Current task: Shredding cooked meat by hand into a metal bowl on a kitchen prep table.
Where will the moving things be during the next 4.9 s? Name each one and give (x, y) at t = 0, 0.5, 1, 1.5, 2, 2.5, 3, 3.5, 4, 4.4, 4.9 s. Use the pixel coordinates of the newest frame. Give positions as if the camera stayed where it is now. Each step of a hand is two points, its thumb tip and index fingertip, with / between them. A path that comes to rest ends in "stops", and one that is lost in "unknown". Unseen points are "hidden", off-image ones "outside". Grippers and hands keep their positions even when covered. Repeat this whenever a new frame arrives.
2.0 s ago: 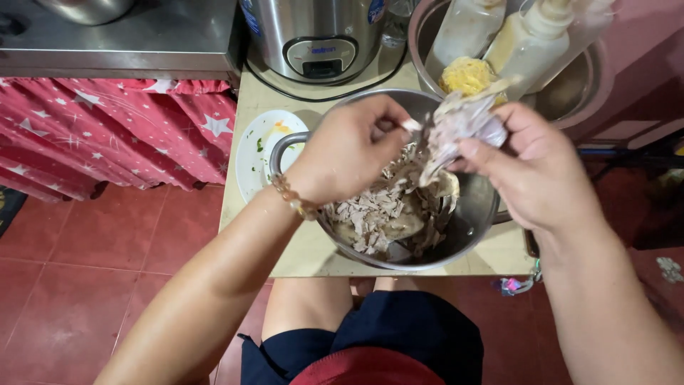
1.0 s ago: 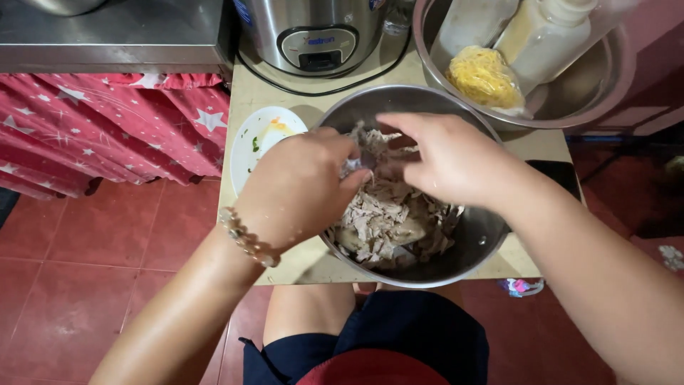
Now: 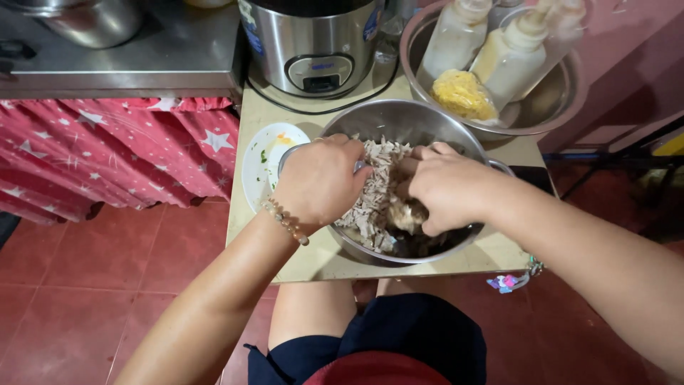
bony piece of cooked chicken: (406, 209) (405, 162) (399, 156) (407, 149) (414, 142) (421, 139) (419, 149) (433, 134) (418, 131) (426, 146) (425, 147)
left hand: (363, 169)/(356, 162) (420, 207)/(395, 162) (393, 179)/(381, 152) (401, 163)/(384, 144) (400, 156)/(381, 144) (402, 151)/(393, 155) (409, 175)/(391, 172) (415, 159)/(407, 136) (409, 167)/(395, 137) (400, 154)/(407, 146) (388, 145)/(397, 139)
right hand: (428, 230)/(425, 205) (418, 178)/(418, 168) (422, 174)/(444, 163) (438, 220)/(446, 217) (412, 235)/(403, 229) (411, 212)/(410, 214) (420, 150)/(430, 160) (431, 175)/(441, 173) (418, 168)/(413, 147) (435, 159)/(432, 147) (445, 161)/(437, 144)

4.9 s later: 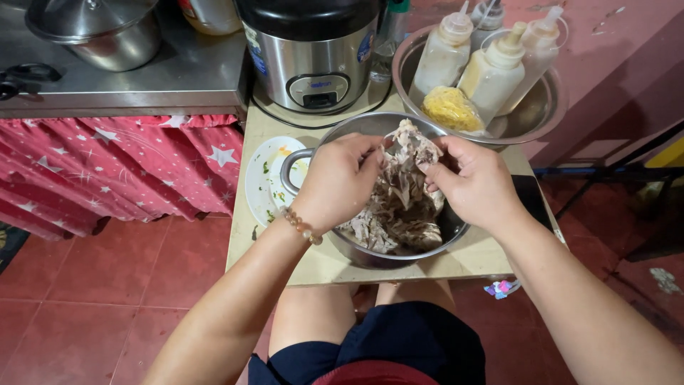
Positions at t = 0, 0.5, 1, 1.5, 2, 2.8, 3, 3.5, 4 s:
bony piece of cooked chicken: (411, 153) (431, 147) (422, 161) (430, 134) (415, 141) (444, 117) (427, 124) (408, 147) (384, 144)
left hand: (376, 150)/(386, 146) (383, 153)/(389, 155) (396, 154)/(395, 150) (352, 154)/(361, 148) (358, 165)/(352, 170) (367, 143)/(344, 163) (372, 142)/(352, 160) (374, 142)/(362, 149) (369, 141)/(363, 142)
right hand: (431, 166)/(423, 151) (448, 162)/(439, 149) (439, 170)/(432, 156) (441, 145)/(445, 132) (424, 150)/(427, 143) (450, 135)/(470, 122) (440, 149)/(453, 135) (424, 158)/(429, 143) (403, 158)/(399, 140)

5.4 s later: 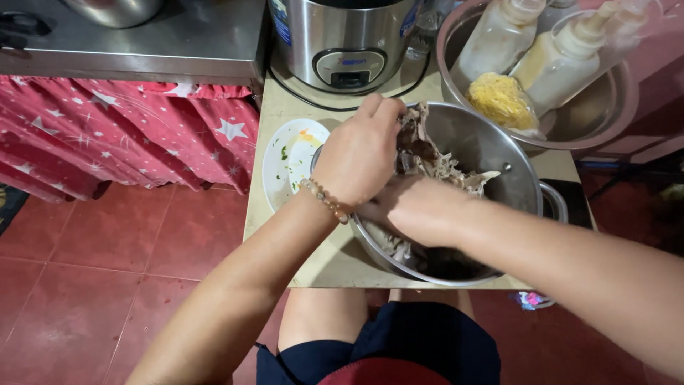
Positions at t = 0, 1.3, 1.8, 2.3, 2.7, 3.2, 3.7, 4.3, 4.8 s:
bony piece of cooked chicken: (417, 139) (455, 195) (461, 200) (456, 193) (460, 189) (451, 188) (451, 177) (448, 177) (442, 224)
left hand: (394, 123)/(400, 113) (411, 205)/(407, 194) (434, 192)/(438, 178) (455, 187)/(456, 162) (451, 172)/(462, 152) (441, 144)/(444, 147) (433, 144)/(431, 137) (419, 129)/(419, 131) (441, 161)/(444, 151)
right hand: (380, 224)/(376, 209) (477, 209)/(456, 177) (475, 184)/(467, 177) (444, 205)/(458, 191) (441, 182)/(434, 179) (441, 187)/(424, 168) (445, 193)/(434, 155) (446, 188)/(447, 153) (463, 172)/(455, 162)

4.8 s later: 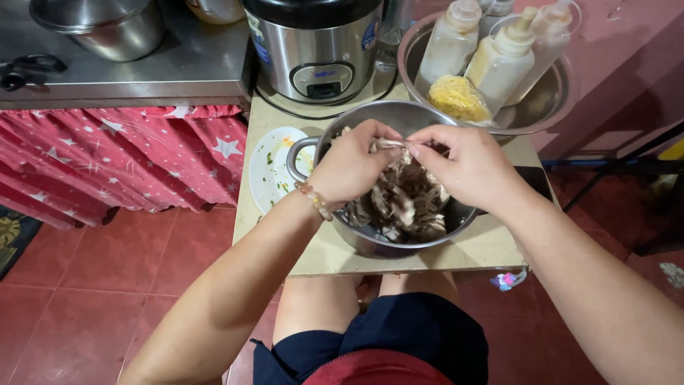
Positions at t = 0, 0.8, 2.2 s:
left hand: (394, 145)/(398, 138) (407, 123)/(421, 105) (332, 141)/(337, 135)
right hand: (414, 154)/(408, 146) (441, 131)/(431, 136) (385, 136)/(379, 126)

